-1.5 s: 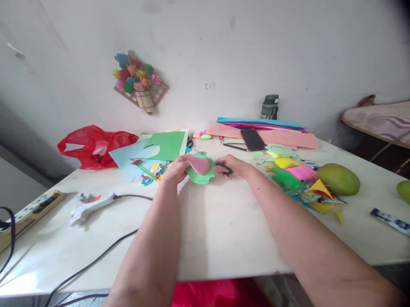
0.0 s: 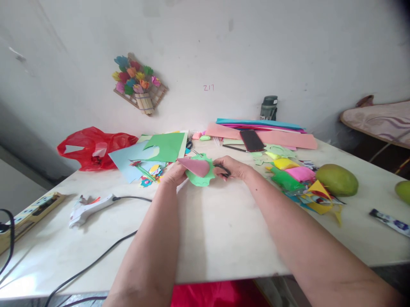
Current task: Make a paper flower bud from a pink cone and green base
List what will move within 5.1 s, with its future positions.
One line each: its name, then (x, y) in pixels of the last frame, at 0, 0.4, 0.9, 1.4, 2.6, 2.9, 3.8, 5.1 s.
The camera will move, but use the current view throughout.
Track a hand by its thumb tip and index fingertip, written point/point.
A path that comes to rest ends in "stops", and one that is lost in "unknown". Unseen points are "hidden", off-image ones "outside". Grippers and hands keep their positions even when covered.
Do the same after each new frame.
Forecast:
pink paper cone on green base: (200, 169) (197, 170) (200, 174) (200, 175) (205, 161) (197, 161) (196, 162) hidden
black-handled scissors: (218, 167) (215, 164) (218, 154) (217, 156) (224, 150) (219, 153) (220, 164) (218, 166)
right hand: (213, 174)/(217, 173) (213, 170)/(215, 172) (212, 163)/(213, 158) (214, 167)/(213, 160) (217, 156)/(219, 150) (211, 160)/(213, 155) (214, 168)/(221, 173) (213, 174)/(218, 174)

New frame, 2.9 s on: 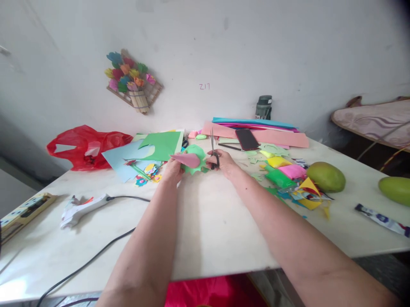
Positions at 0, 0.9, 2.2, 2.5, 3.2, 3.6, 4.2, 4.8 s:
black-handled scissors: (214, 152) (215, 163) (213, 165) (213, 165) (214, 165) (214, 165) (214, 164) (211, 161)
right hand: (206, 159)/(209, 154) (209, 167)/(216, 171) (208, 172)/(213, 172) (208, 172)/(213, 173) (209, 171)/(214, 172) (210, 170)/(214, 172) (210, 171)/(214, 172) (204, 166)/(211, 169)

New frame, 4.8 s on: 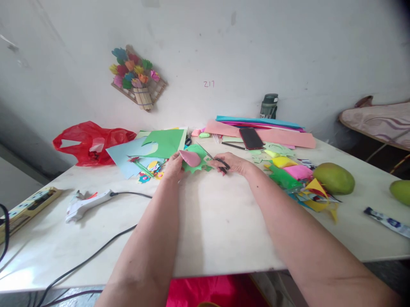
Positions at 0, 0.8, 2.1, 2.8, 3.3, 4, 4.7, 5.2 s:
right hand: (207, 164)/(215, 167) (207, 164)/(215, 167) (207, 165)/(213, 168) (208, 166)/(214, 170) (209, 169)/(215, 171) (208, 172)/(218, 172) (206, 170)/(211, 173) (205, 170)/(210, 174)

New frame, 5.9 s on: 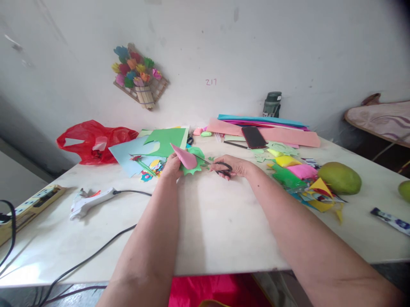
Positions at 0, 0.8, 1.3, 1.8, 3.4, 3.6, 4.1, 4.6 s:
pink paper cone on green base: (190, 160) (191, 160) (194, 161) (195, 161) hidden (197, 167) stops
right hand: (207, 169)/(212, 172) (210, 169)/(213, 171) (211, 168)/(215, 170) (214, 167)/(215, 168) (216, 169)/(221, 167) stops

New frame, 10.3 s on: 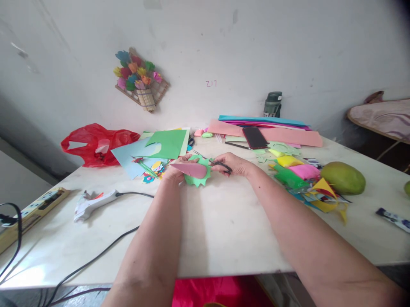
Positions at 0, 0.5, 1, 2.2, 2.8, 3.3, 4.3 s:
pink paper cone on green base: (197, 171) (200, 176) (202, 171) (195, 152) stops
black-handled scissors: (216, 164) (218, 153) (216, 153) (221, 154) (218, 161) stops
left hand: (199, 160)/(196, 158) (204, 165)/(203, 165) (203, 159)/(201, 160) (190, 153)/(189, 149) stops
right hand: (211, 170)/(214, 171) (214, 164)/(214, 159) (212, 162)/(212, 154) (215, 159)/(219, 160) (213, 166)/(219, 170) stops

